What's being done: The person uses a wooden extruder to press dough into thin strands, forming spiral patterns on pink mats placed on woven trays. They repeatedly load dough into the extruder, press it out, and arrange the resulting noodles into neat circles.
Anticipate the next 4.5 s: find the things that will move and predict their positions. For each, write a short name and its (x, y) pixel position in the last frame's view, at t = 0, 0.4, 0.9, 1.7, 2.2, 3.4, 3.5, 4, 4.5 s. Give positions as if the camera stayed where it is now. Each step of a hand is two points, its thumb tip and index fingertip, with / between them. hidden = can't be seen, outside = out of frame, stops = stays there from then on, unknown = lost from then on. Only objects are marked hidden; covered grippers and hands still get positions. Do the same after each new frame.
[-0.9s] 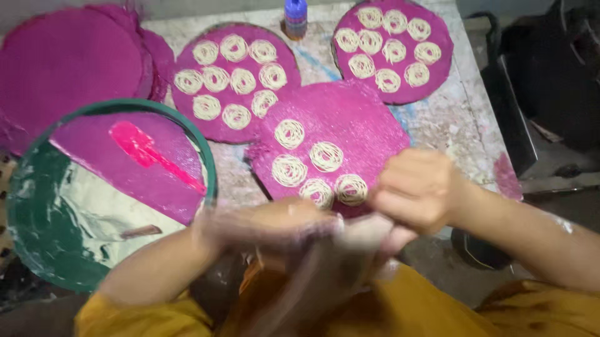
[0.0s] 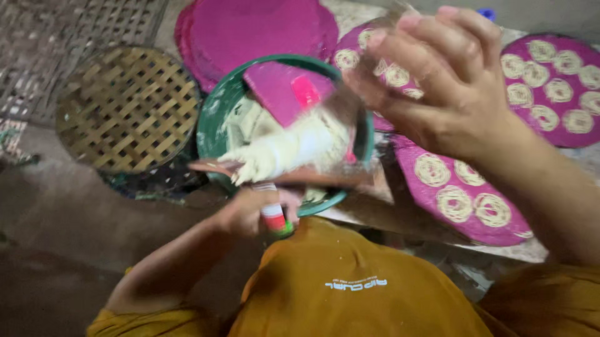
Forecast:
wooden dough extruder: (277, 168) (191, 144) (194, 146) (220, 145) (254, 155) (228, 109) (222, 97) (210, 87) (392, 171)
wooden spatula: hidden hidden (296, 158) (294, 172) (275, 161) (235, 105) (249, 139) (263, 152) (275, 163)
scoop of pale dough: hidden hidden hidden (259, 165) (246, 152) (230, 112) (227, 102) (214, 91) hidden
left hand: (280, 197)/(291, 203) (217, 150)/(216, 133) (216, 150)/(215, 137) (235, 147)/(212, 113) (267, 172)/(269, 143) (242, 113)/(213, 76) (238, 105)/(207, 70) (228, 89)/(202, 58) (364, 200)/(375, 185)
right hand: (375, 112)/(372, 91) (290, 170)/(284, 159) (338, 169)/(324, 156) (310, 177)/(311, 186) (305, 171)/(292, 158) (278, 148)/(268, 118) (276, 160)/(267, 134) (288, 164)/(281, 148) (478, 145)/(451, 84)

